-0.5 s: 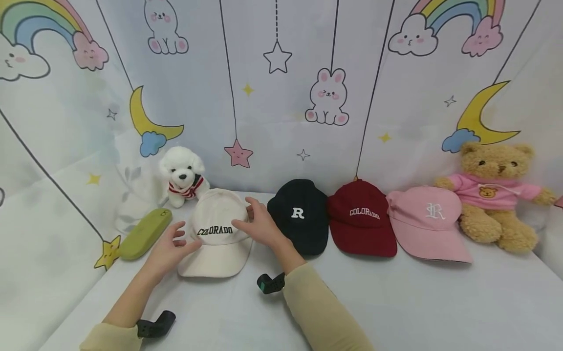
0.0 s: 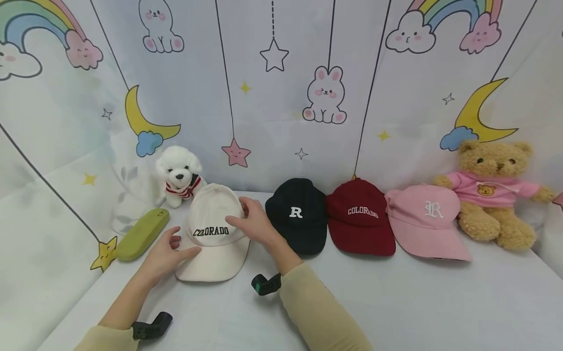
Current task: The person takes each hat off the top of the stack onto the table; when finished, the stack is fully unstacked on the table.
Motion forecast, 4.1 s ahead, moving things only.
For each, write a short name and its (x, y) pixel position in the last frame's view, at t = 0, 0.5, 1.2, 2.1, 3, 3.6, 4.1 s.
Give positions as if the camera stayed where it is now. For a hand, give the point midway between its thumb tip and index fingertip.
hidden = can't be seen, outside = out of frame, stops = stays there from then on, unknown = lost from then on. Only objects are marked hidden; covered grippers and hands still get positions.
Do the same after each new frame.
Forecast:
white COLORADO baseball cap: (214, 234) (212, 233) (217, 231) (225, 215) (232, 211) stops
left hand: (189, 238) (190, 238) (196, 236) (204, 222) (213, 217) (214, 221) (213, 212)
right hand: (233, 207) (230, 207) (236, 204) (246, 189) (253, 188) (253, 197) (253, 191)

